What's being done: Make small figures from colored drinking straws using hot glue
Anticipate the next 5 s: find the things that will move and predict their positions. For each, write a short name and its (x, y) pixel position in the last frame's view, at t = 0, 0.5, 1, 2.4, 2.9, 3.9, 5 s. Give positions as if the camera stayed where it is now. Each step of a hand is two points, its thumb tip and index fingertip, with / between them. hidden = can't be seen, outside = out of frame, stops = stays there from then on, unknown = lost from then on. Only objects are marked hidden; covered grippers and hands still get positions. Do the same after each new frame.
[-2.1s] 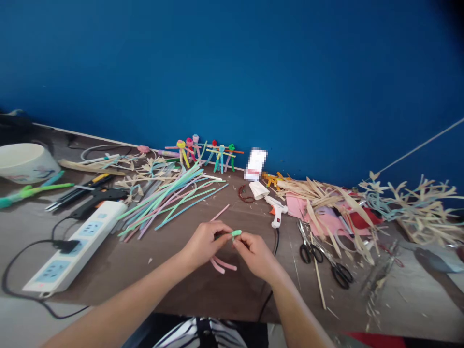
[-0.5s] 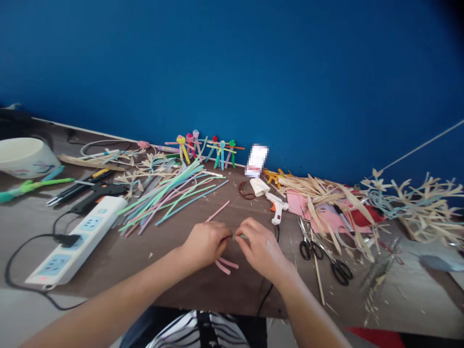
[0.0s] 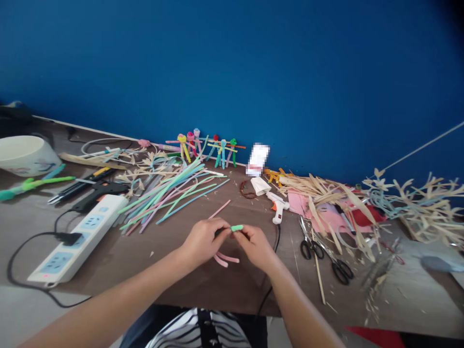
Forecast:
green, blue and pink straw figure: (229, 232) (230, 239) (227, 235) (229, 247) (227, 233) (228, 236) (227, 229)
left hand: (228, 231)/(232, 235) (227, 239)/(226, 243) (230, 233)/(230, 238) (227, 250)/(226, 255) (227, 232)/(230, 233) (220, 223)/(215, 208) (236, 224)/(234, 222)
right hand: (235, 234)/(231, 239) (237, 240)/(238, 243) (234, 233)/(231, 240) (237, 244)/(237, 248) (237, 232)/(231, 228) (241, 227)/(239, 230) (240, 231)/(235, 229)

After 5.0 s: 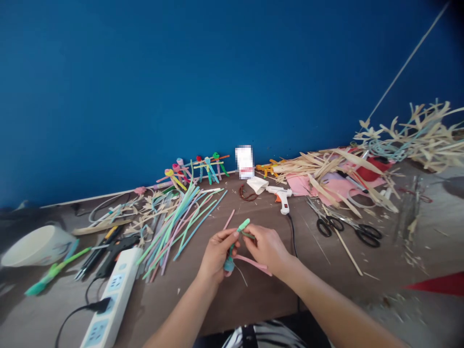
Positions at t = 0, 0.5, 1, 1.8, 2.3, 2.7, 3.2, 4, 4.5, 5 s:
green, blue and pink straw figure: (235, 241) (237, 238) (237, 246) (235, 236) (238, 242) (238, 243) (237, 235) (239, 242) (239, 247) (231, 251)
left hand: (240, 233)/(240, 232) (239, 237)/(241, 236) (241, 248)/(245, 246) (236, 237)/(238, 234) (240, 248)/(244, 248) (241, 245)/(242, 244) (238, 237)/(239, 234) (238, 246)/(241, 244) (238, 250)/(241, 250) (239, 247)/(239, 250)
right hand: (248, 238)/(243, 238) (253, 241)/(248, 242) (249, 242)/(250, 244) (244, 246)/(244, 248) (248, 238)/(249, 241) (242, 238)/(243, 240) (243, 242)/(242, 242) (245, 243)/(245, 241) (243, 243)/(245, 246) (244, 244)/(241, 244)

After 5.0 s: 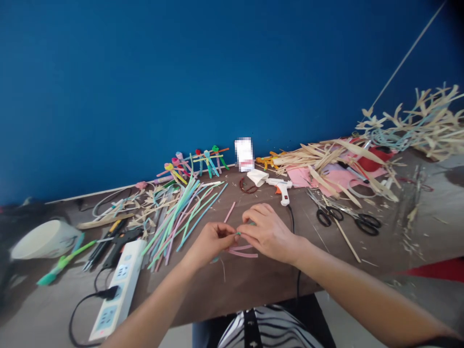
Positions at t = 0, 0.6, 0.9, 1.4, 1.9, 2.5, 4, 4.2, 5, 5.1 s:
green, blue and pink straw figure: (232, 241) (235, 237) (239, 237) (242, 233) (247, 231) (243, 225) (219, 230) (185, 239) (204, 244) (205, 245)
left hand: (240, 237)/(240, 240) (236, 240)/(238, 239) (239, 240)/(241, 238) (244, 236)/(244, 236) (248, 234)/(252, 229) (245, 226)/(250, 223) (223, 231)/(223, 227) (191, 238)/(188, 236) (208, 245)/(208, 242) (210, 245)/(210, 242)
right hand: (244, 233)/(241, 234) (243, 236)/(245, 235) (246, 236)/(248, 235) (252, 232)/(249, 228) (256, 231)/(254, 226) (279, 192)/(286, 194) (290, 197)/(293, 196) (282, 189)/(285, 188) (236, 323)/(220, 278) (235, 327)/(220, 281)

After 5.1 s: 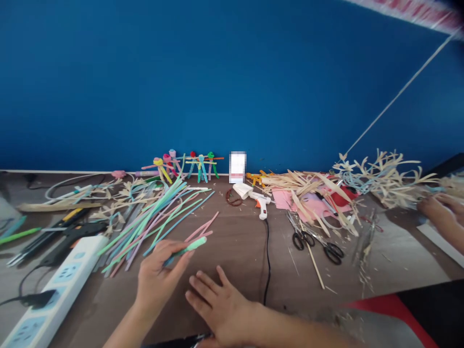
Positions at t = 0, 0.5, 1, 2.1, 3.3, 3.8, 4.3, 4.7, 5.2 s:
green, blue and pink straw figure: (183, 250) (197, 236) (207, 248) (150, 268) (207, 236) (225, 244) (214, 238) (217, 240) (220, 241)
long mint green straw: hidden hidden hidden hidden (233, 239) (256, 250) (267, 249) (269, 264) (261, 273)
left hand: (190, 251)/(189, 248) (204, 231)/(204, 227) (214, 247)/(218, 244) (154, 259)/(157, 260) (209, 233)/(210, 235) (230, 241)/(231, 243) (220, 230)/(223, 233) (222, 235)/(224, 237) (224, 237)/(225, 234)
right hand: outside/(188, 294) (215, 271)/(209, 275) (215, 236)/(215, 238) (170, 206)/(173, 209) (258, 247)/(256, 252) (232, 247)/(226, 247) (245, 237)/(240, 231) (238, 235)/(233, 236) (233, 238)/(232, 239)

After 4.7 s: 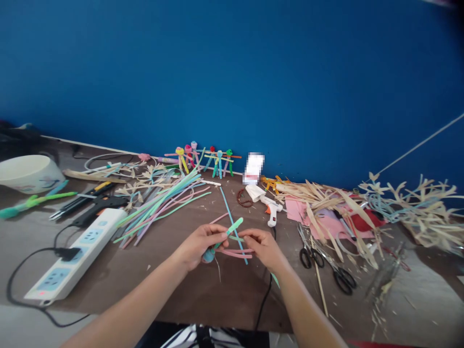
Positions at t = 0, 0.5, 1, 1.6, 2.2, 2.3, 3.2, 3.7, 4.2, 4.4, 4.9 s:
white hot glue gun: (272, 208) (272, 208) (272, 208) (272, 208) (273, 207) (274, 206) (269, 224) (266, 227) (268, 226) (268, 226) (281, 210)
long mint green straw: (273, 275) (263, 282) (256, 286) (255, 288) (258, 290) (258, 289) (249, 294) (246, 298) stops
left hand: (229, 234)/(230, 236) (231, 237)/(232, 234) (232, 239)/(234, 235) (235, 241)/(235, 239) (232, 241)/(231, 241) (232, 240)/(231, 241) (233, 236)/(233, 238) (231, 242)/(232, 242) (232, 242)/(233, 244) (232, 242)/(234, 244) (231, 244)/(231, 246)
right hand: (244, 238)/(239, 237) (240, 239)/(238, 240) (238, 245)/(238, 243) (238, 245)/(237, 248) (271, 215)/(274, 214) (273, 213)/(277, 213) (280, 243)/(282, 230) (278, 245)/(276, 231) (280, 245)/(278, 231) (279, 246)/(278, 232) (282, 216)/(283, 217)

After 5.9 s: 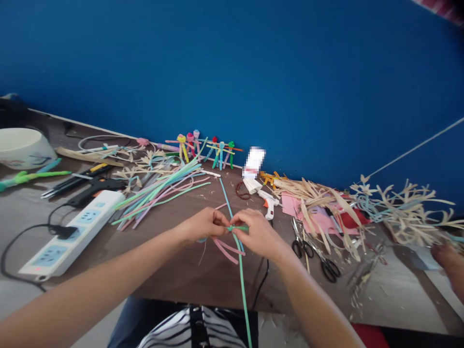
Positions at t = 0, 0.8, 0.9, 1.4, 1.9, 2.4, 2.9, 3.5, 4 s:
long mint green straw: (243, 284) (241, 285) (240, 285) (242, 284) (242, 278) (251, 281) (252, 282) (244, 286) (281, 288)
right hand: (237, 230)/(231, 228) (235, 230)/(235, 229) (235, 229)/(236, 231) (234, 232)/(236, 234) (252, 223)/(245, 222) (236, 232)/(231, 232) (236, 234)/(230, 235) (232, 238)/(231, 239) (233, 227)/(231, 231)

